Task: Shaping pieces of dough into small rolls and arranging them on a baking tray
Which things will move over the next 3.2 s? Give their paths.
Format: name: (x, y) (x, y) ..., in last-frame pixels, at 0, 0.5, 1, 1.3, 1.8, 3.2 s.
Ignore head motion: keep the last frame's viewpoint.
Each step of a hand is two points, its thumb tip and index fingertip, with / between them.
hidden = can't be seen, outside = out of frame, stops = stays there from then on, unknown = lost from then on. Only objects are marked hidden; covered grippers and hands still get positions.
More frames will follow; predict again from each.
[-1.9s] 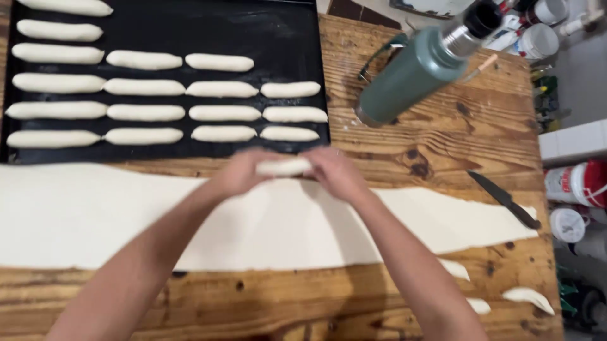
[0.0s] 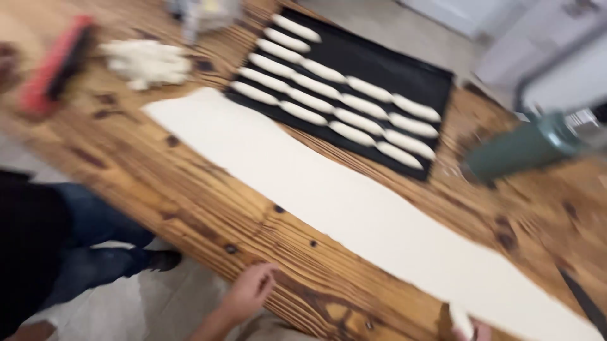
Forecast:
long dough roll: (461, 320) (373, 298) (303, 281) (313, 283) (302, 284) (235, 251)
left hand: (275, 278)/(281, 274) (295, 285)/(303, 272) (284, 298)/(277, 269) (302, 278)/(299, 250) (294, 289)/(300, 276) (232, 255)/(233, 240)

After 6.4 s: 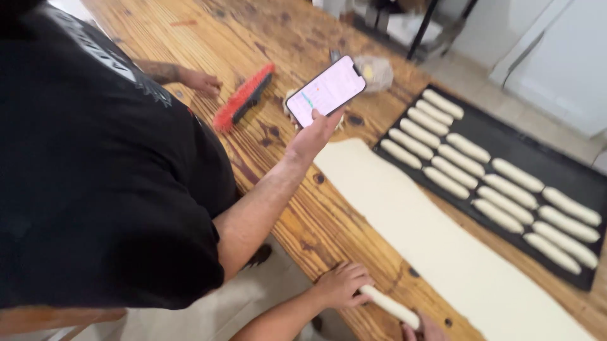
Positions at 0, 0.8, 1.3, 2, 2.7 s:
right hand: (406, 323)/(416, 310) (408, 323)/(424, 318) (408, 318)/(425, 314) (408, 326)/(418, 313) (421, 323)/(433, 310)

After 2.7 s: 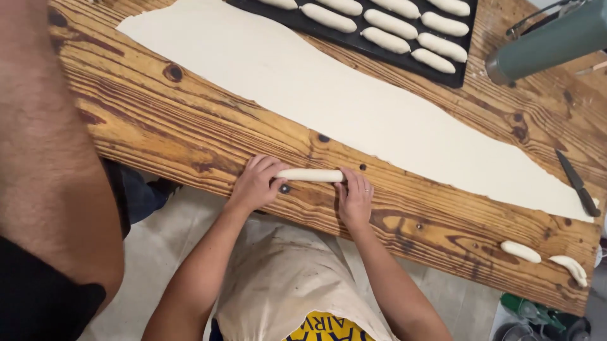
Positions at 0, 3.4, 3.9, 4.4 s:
left hand: (287, 180)/(289, 169) (138, 178)/(147, 158) (199, 147)/(195, 140) (196, 149)/(189, 144)

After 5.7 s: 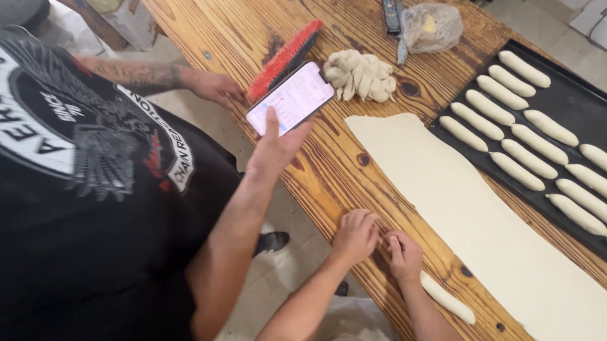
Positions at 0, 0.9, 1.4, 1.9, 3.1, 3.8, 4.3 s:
left hand: (381, 230)/(383, 217) (384, 237)/(380, 225) (383, 237)/(379, 227) (385, 233)/(381, 225) (394, 245)/(391, 239) stops
right hand: (392, 236)/(386, 239) (430, 243)/(418, 229) (413, 273)/(409, 262) (396, 249)/(400, 242) (428, 251)/(422, 238) (453, 222)/(439, 215) (436, 257)/(425, 243)

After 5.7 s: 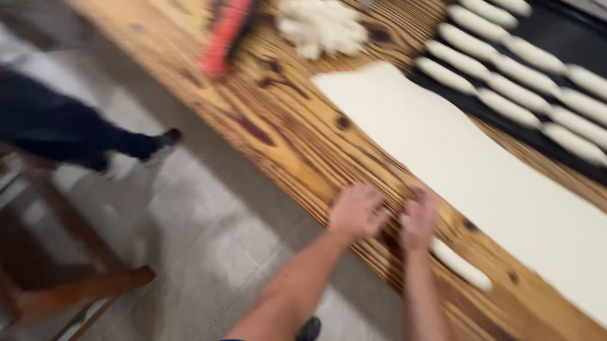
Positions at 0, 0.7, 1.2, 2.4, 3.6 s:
long dough roll: (453, 260) (453, 260) (453, 260) (453, 260) (485, 240)
small dough scrap: hidden hidden hidden (365, 181) (353, 145)
left hand: (386, 213)/(375, 209) (385, 214)/(376, 205) (352, 201)/(351, 209) (374, 186)/(373, 180) (470, 245)/(475, 209)
right hand: (404, 211)/(415, 186) (391, 216)/(393, 205) (358, 241)/(362, 229) (439, 299)/(455, 281) (481, 254)/(502, 233)

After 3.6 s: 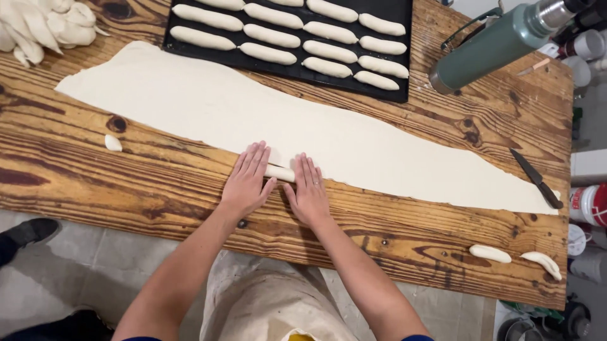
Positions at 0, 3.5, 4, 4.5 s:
short dough roll: (490, 253) (490, 253) (490, 253) (417, 228)
right hand: (283, 185)/(296, 159) (346, 227)/(357, 214) (448, 263)/(466, 248) (422, 236)/(419, 225)

